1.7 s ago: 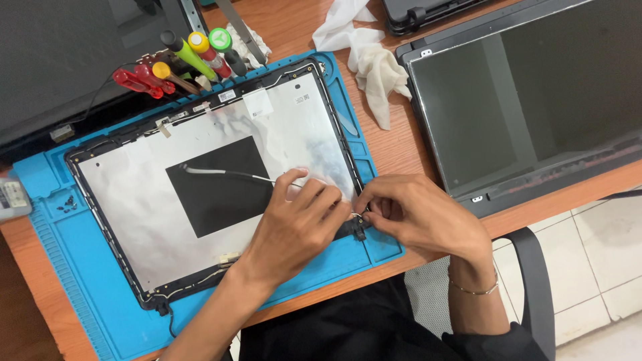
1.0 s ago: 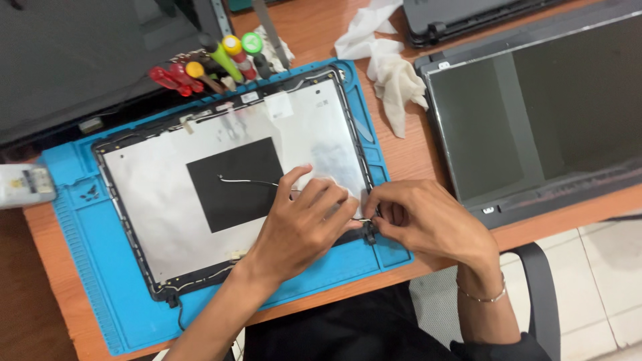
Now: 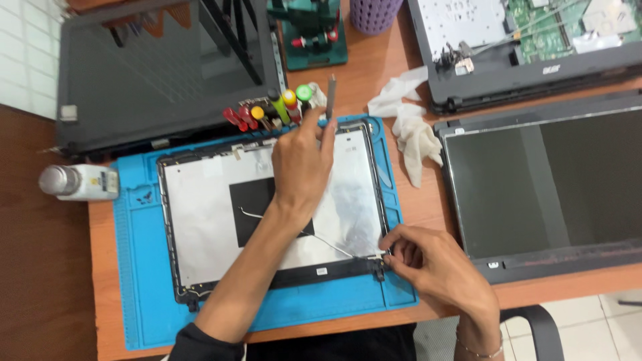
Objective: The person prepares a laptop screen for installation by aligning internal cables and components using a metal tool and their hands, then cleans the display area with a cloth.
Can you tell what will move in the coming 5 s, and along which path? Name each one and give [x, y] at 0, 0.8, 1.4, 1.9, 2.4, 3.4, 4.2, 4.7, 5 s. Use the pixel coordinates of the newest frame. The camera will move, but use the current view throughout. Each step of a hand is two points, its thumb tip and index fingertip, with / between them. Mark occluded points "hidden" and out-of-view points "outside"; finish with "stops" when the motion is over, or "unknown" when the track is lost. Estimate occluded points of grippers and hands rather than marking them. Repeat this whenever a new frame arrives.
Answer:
metal tweezers: [330, 100] [342, 140] [331, 249] [339, 249] [337, 243] [357, 260] [348, 255] [351, 250] [353, 257]
thin white antenna cable: [316, 237] [315, 240] [286, 232] [292, 234] [289, 236] [298, 228] [297, 231] [301, 232] [303, 228]
left hand: [333, 124]/[325, 110] [338, 141]/[338, 122] [358, 263]/[354, 252] [362, 263]/[358, 252] [363, 260]/[360, 252] [374, 265]/[373, 252] stops
right hand: [388, 263]/[387, 252] [390, 266]/[384, 227] stops

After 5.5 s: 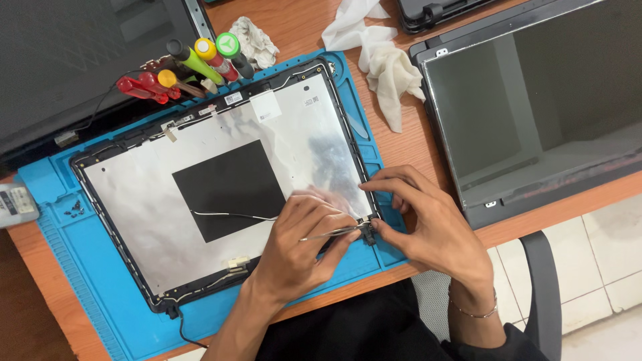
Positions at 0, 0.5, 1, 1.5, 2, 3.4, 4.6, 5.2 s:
metal tweezers: [333, 234] [343, 241] [342, 235] [338, 210] [334, 216] [332, 253] [341, 201] [339, 211]
thin white antenna cable: [271, 219] [277, 208] [278, 208] [277, 207] [277, 208] [277, 210] [274, 204] [275, 205]
left hand: [359, 238]/[351, 227] [364, 237]/[359, 224] [363, 234]/[358, 223] [358, 224]/[356, 215] [357, 226]/[354, 217] [358, 241]/[359, 227] [357, 220]/[352, 211] [358, 224]/[355, 214]

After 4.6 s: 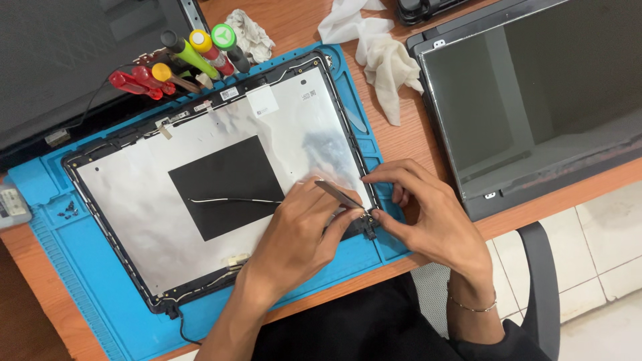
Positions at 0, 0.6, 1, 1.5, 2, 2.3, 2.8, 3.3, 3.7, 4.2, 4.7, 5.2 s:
metal tweezers: [341, 197] [339, 207] [320, 188] [338, 109] [340, 111] [295, 96] [270, 50] [275, 17] [280, 21] [272, 12] stops
thin white antenna cable: [273, 202] [274, 202] [299, 199] [299, 199] [299, 199] [299, 199] [299, 199] [299, 199] [299, 199] [299, 199] [279, 205] [274, 222]
left hand: [357, 215]/[352, 206] [358, 219]/[355, 209] [349, 204]/[344, 197] [335, 150]/[324, 162] [329, 151]/[321, 158] [309, 146]/[301, 146] [284, 58]/[279, 53] [288, 47]/[280, 45] [292, 49]/[280, 42] [344, 215]/[344, 198] [348, 222]/[357, 209] [353, 215]/[355, 210]
right hand: [378, 218]/[368, 181] [375, 218]/[367, 182] [375, 218]/[366, 182] [376, 219]/[368, 181] [375, 216]/[369, 181] [370, 198]/[368, 159] [369, 172]/[363, 133] [369, 172]/[363, 133] [368, 170]/[362, 133] [382, 181]/[374, 161] [395, 227]/[387, 212] [394, 230]/[382, 211]

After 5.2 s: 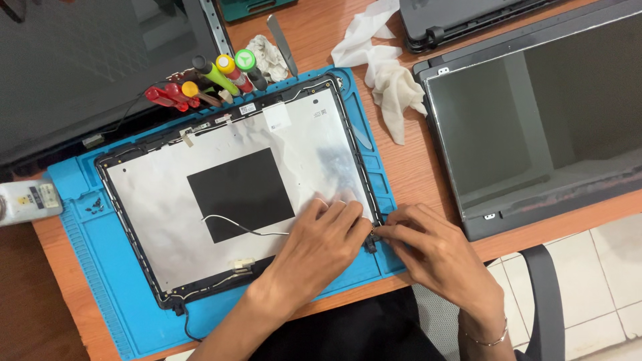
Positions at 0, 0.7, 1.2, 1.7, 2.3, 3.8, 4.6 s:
thin white antenna cable: [278, 234] [279, 251] [282, 235] [282, 240] [278, 245] [280, 259] [277, 272]
left hand: [353, 232]/[354, 228] [360, 248]/[359, 235] [358, 242]/[364, 231] [359, 252]/[365, 232] [354, 250]/[360, 235] [353, 257]/[362, 239] [352, 255]/[358, 237]

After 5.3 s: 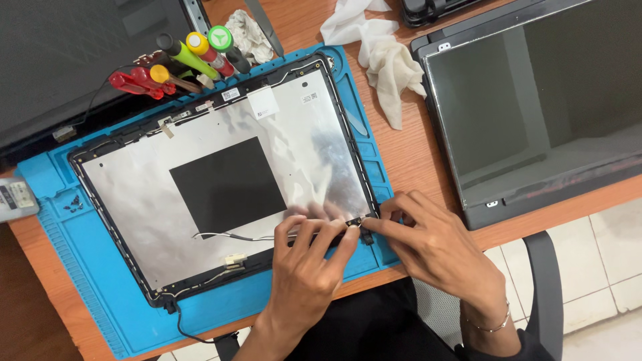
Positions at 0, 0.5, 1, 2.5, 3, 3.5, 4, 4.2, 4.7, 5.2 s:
thin white antenna cable: [267, 239] [273, 255] [271, 258] [269, 272] [282, 295] [339, 272] [331, 267] [320, 272] [333, 259] [317, 260]
left hand: [344, 243]/[351, 226] [345, 247]/[353, 228] [348, 241]/[352, 228] [348, 251]/[348, 240] [363, 252]/[360, 242] [355, 256]/[360, 242] [343, 254]/[352, 240] [342, 254]/[342, 246] [314, 273]/[321, 257] [302, 270]/[306, 256]
right hand: [387, 240]/[367, 221] [384, 233]/[374, 217] [388, 235]/[373, 219] [386, 234]/[372, 220] [385, 235]/[372, 220] [388, 233]/[377, 227] [392, 235]/[377, 229] [391, 239]/[371, 229] [389, 244]/[367, 227] [396, 234]/[384, 221]

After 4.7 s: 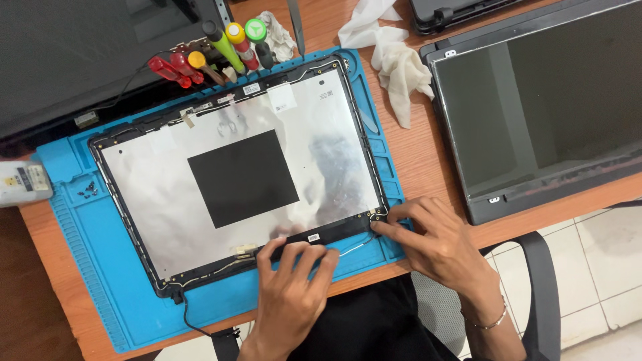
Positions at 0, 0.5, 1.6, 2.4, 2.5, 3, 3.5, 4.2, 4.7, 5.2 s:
thin white antenna cable: [343, 254] [327, 255] [328, 256] [309, 261] [306, 262] [305, 267] [310, 280] stops
left hand: [323, 268]/[331, 252] [311, 266]/[316, 251] [318, 265]/[318, 252] [301, 268]/[296, 260] [295, 270]/[287, 262] [248, 279]/[238, 265] [233, 283]/[225, 280] [200, 237]/[175, 210] [204, 233]/[182, 205] [178, 228]/[149, 202]
right hand: [396, 241]/[376, 223] [403, 232]/[392, 218] [409, 230]/[390, 220] [384, 237]/[380, 226] [379, 243]/[376, 232] [378, 244]/[370, 239] [359, 235]/[359, 228] [325, 216]/[320, 173] [313, 220]/[304, 162] [348, 170]/[358, 123]

